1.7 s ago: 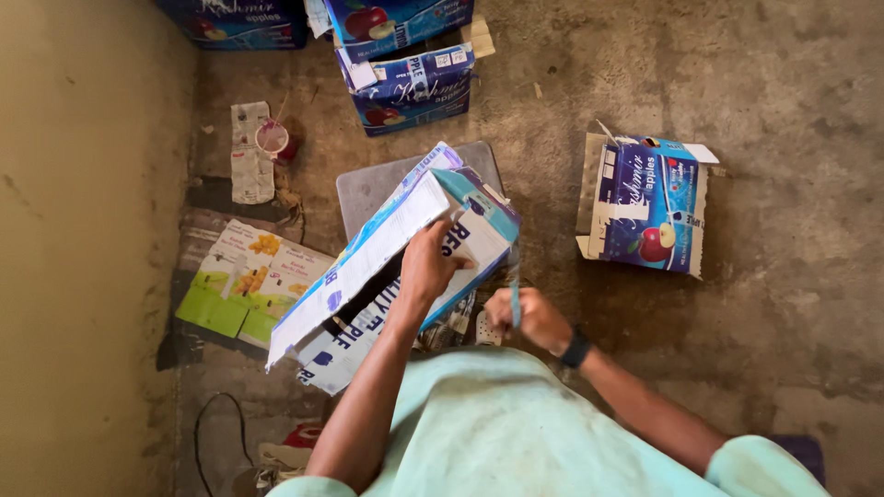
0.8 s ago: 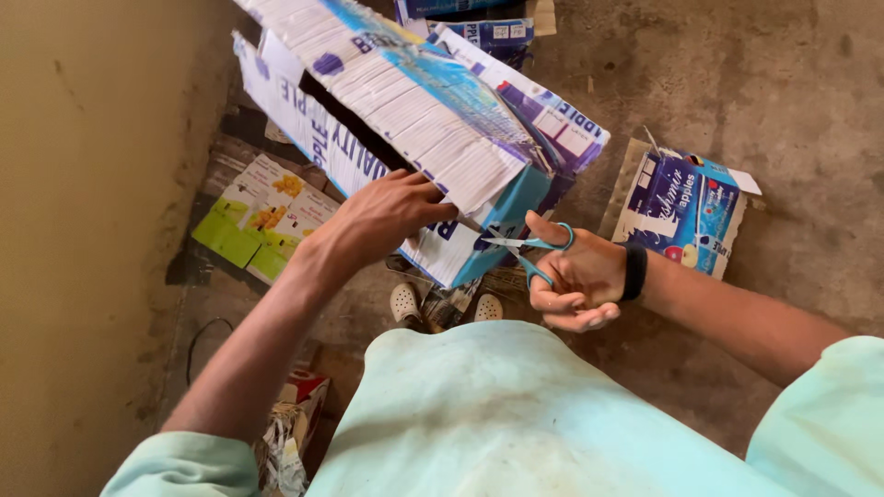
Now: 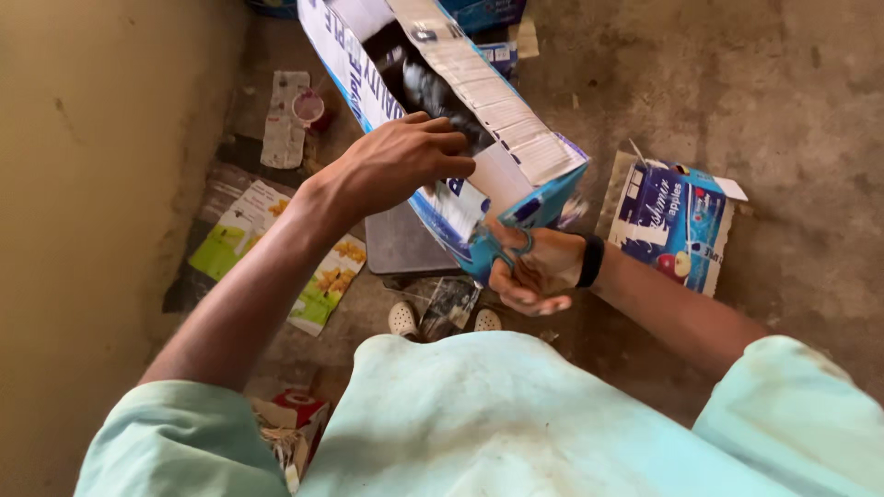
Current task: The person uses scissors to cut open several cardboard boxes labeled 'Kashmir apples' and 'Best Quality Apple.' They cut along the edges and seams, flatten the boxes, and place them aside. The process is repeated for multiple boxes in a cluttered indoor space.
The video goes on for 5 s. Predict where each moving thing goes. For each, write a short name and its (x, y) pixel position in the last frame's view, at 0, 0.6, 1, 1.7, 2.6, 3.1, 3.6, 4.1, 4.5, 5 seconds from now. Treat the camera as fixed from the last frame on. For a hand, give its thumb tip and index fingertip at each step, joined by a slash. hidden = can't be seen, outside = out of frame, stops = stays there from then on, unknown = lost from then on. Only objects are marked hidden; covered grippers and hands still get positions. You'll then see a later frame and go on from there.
teal-handled scissors: (506, 246) (459, 204) (467, 199) (482, 188) (463, 279) (722, 372) (748, 360) (777, 346) (802, 335) (725, 363)
blue Kashmir apples box with white flaps: (449, 131) (427, 191) (430, 181) (429, 163) (429, 237) (436, 202) (446, 190) (432, 196) (482, 224) (454, 214)
left hand: (445, 179)/(465, 172) (448, 248)/(461, 243) (450, 244)/(466, 240) (435, 216)/(449, 201) (363, 169)/(360, 173) (251, 107)/(257, 111) (190, 123)/(198, 123) (248, 103)/(239, 99) (482, 253)/(483, 218) (467, 191)/(446, 220)
right hand: (504, 219)/(536, 293) (442, 204)/(440, 204) (450, 240)/(456, 237) (458, 175)/(471, 184) (444, 263)/(455, 276) (737, 310)/(720, 320) (842, 301)/(794, 311) (837, 323)/(777, 330) (833, 320)/(783, 300) (696, 321)/(641, 325)

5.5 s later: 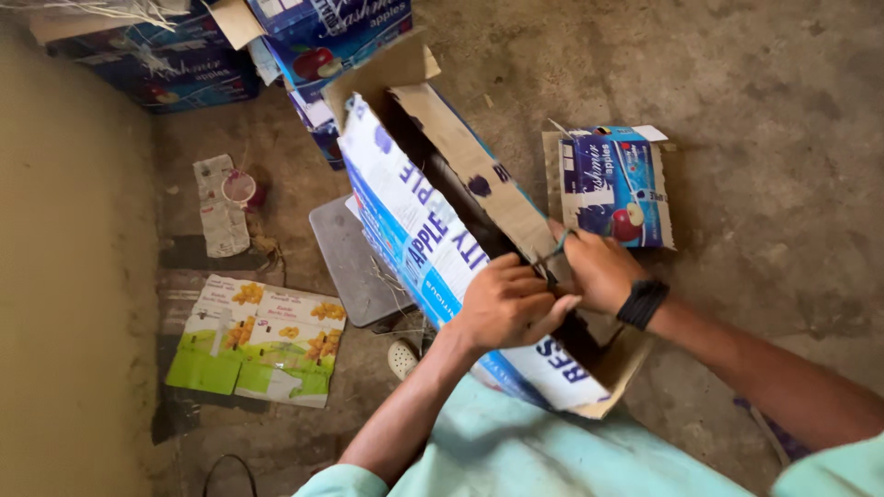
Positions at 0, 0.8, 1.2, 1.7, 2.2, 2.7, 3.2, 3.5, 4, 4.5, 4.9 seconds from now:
teal-handled scissors: (555, 251) (630, 182) (556, 156) (433, 281) (418, 320) (409, 288) (435, 260) (574, 106) (606, 124) (594, 144) (475, 170)
blue Kashmir apples box with white flaps: (463, 235) (524, 248) (489, 209) (464, 284) (439, 293) (489, 270) (512, 246) (490, 219) (492, 200) (471, 209) (432, 194)
left hand: (576, 303)/(538, 315) (645, 394)/(602, 382) (734, 358)/(686, 353) (669, 374)/(637, 369) (279, 349)/(280, 332) (440, 401)/(414, 376) (433, 317)/(438, 313) (428, 297)/(424, 292) (426, 228)/(417, 223) (423, 228)/(414, 225) (465, 202)/(464, 192)
right hand: (563, 287)/(559, 231) (593, 186)/(635, 205) (528, 173)/(563, 186) (440, 312)/(461, 295) (436, 355)/(449, 340) (395, 306)/(410, 315) (412, 261)/(406, 288) (550, 110)/(518, 121) (602, 106)/(567, 124) (572, 153)/(542, 159) (469, 185)/(450, 172)

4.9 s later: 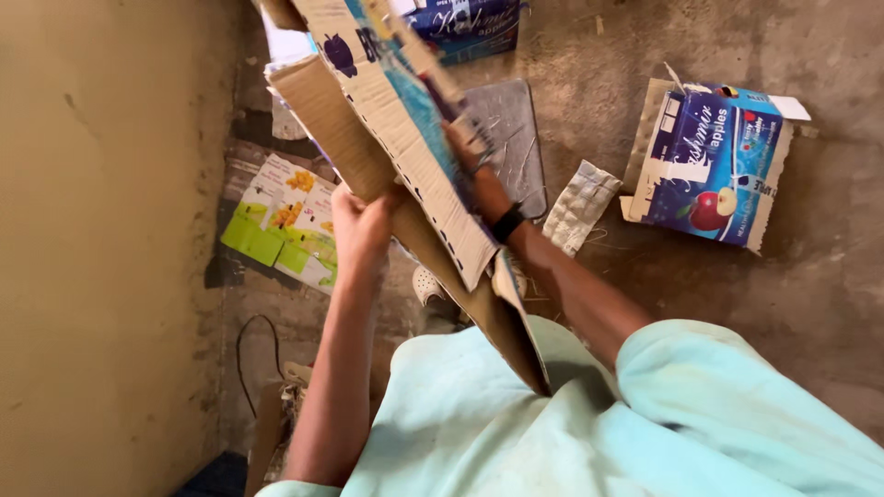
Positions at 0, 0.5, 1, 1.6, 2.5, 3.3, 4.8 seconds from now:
teal-handled scissors: (477, 142) (443, 198) (432, 227) (561, 160) (838, 282) (800, 325) (750, 296)
blue Kashmir apples box with white flaps: (401, 159) (356, 194) (403, 171) (467, 199) (611, 162) (574, 192) (630, 164)
left hand: (399, 184)/(404, 172) (359, 167)/(361, 181) (369, 150)/(381, 179) (320, 181)/(335, 167) (414, 253)/(451, 209) (261, 323)/(266, 312) (441, 212)/(458, 204)
right hand: (464, 158)/(452, 137) (427, 188)/(399, 178) (402, 260)/(408, 173) (537, 178)/(538, 166) (806, 264)/(779, 248) (774, 284)/(743, 274) (729, 274)/(725, 265)

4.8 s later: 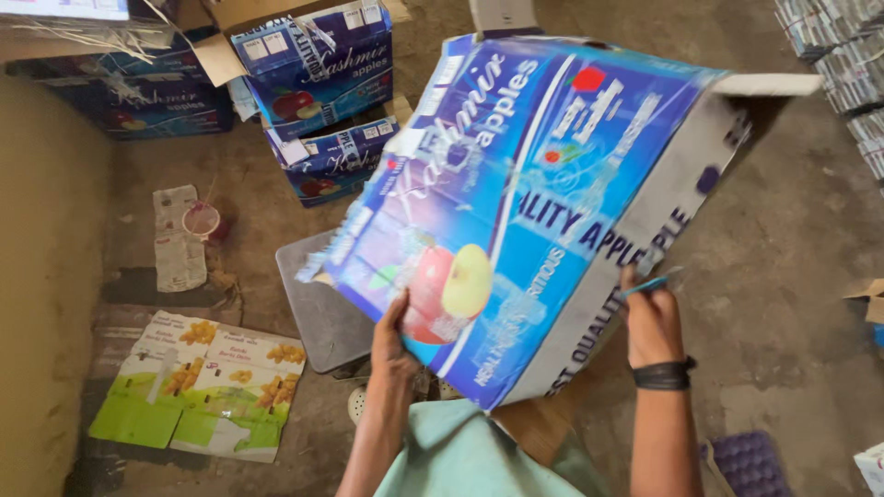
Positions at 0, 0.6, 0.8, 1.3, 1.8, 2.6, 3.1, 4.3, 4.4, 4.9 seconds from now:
teal-handled scissors: (649, 283) (607, 253) (573, 271) (411, 327) (572, 310) outside outside (407, 236) (405, 243) (412, 248)
blue Kashmir apples box with white flaps: (532, 221) (339, 257) (317, 311) (333, 338) (337, 318) (487, 186) (513, 270) stops
left hand: (401, 295)/(411, 286) (326, 333)/(318, 282) (351, 358)/(357, 315) (393, 416)/(392, 388) (361, 362)/(367, 329) (441, 249)/(443, 224) (540, 336)/(528, 345) outside (241, 489)/(266, 490) (188, 431)/(205, 429)
right hand: (629, 272)/(624, 268) (580, 234)/(575, 227) (543, 257)/(538, 246) (390, 332)/(383, 315) (553, 292)/(549, 282) (607, 486)/outside outside (393, 240)/(392, 259) (388, 248)/(386, 270) (397, 247)/(392, 273)

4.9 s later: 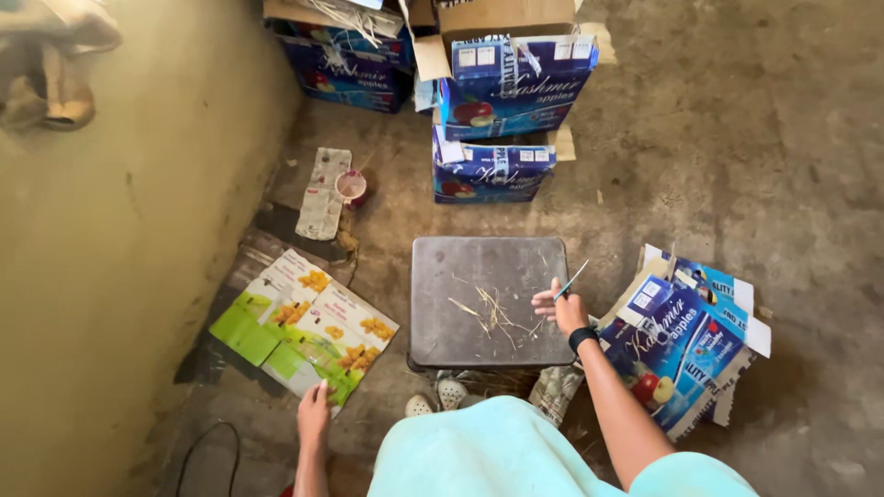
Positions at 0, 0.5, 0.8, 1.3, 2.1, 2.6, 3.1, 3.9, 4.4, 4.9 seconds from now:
teal-handled scissors: (569, 283) (559, 275) (518, 284) (444, 300) hidden hidden (623, 351) (551, 323) (590, 366) (531, 336)
blue Kashmir apples box with taped bottom: (514, 76) (514, 76) (514, 76) (481, 95) (521, 150) (623, 373) (533, 306) (491, 285) (500, 285) (471, 274)
left hand: (326, 368)/(335, 370) (390, 282)/(387, 281) (428, 139)/(414, 125) (444, 124)/(443, 118) (411, 24)/(419, 19) (416, 276)/(427, 268) (470, 310)/(485, 336) (513, 320)/(463, 302) (501, 322)/(471, 291) (446, 311)/(438, 304)
right hand: (556, 277)/(536, 297) (548, 269)/(525, 282) (505, 277)/(484, 289) (430, 275)/(416, 294) (529, 322)/(517, 303) (606, 418)/(595, 414) (607, 334)/(605, 356) (545, 315)/(557, 308) (576, 349)/(565, 371) (521, 330)/(525, 331)

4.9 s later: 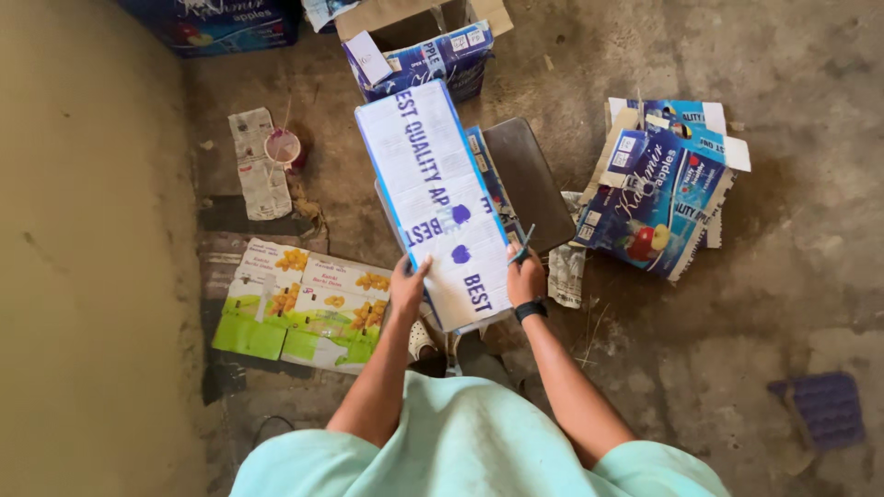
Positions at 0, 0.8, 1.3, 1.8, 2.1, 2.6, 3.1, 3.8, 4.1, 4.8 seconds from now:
teal-handled scissors: (524, 248) (565, 304) (545, 306) (542, 291) (528, 290) (526, 288) (534, 291) (531, 289) (529, 290) (522, 297)
blue Kashmir apples box with taped bottom: (439, 207) (454, 192) (450, 201) (468, 224) (464, 230) (469, 232) (470, 236) (472, 242) (475, 243) (479, 240)
left hand: (431, 258)/(420, 251) (455, 279)/(445, 271) (470, 302)/(453, 296) (474, 288)/(463, 271) (459, 265)/(428, 247) (458, 268)/(429, 248) (459, 271)/(432, 251) (458, 272)/(433, 252) (463, 271)/(437, 252) (465, 272)/(441, 248)
right hand: (512, 247)/(515, 245) (549, 298)/(541, 302) (529, 320)/(549, 339) (552, 322)/(564, 295) (543, 316)/(564, 296) (539, 310)/(565, 291) (543, 312)/(572, 293) (546, 303)/(563, 277) (538, 311)/(563, 280) (526, 324)/(557, 290)

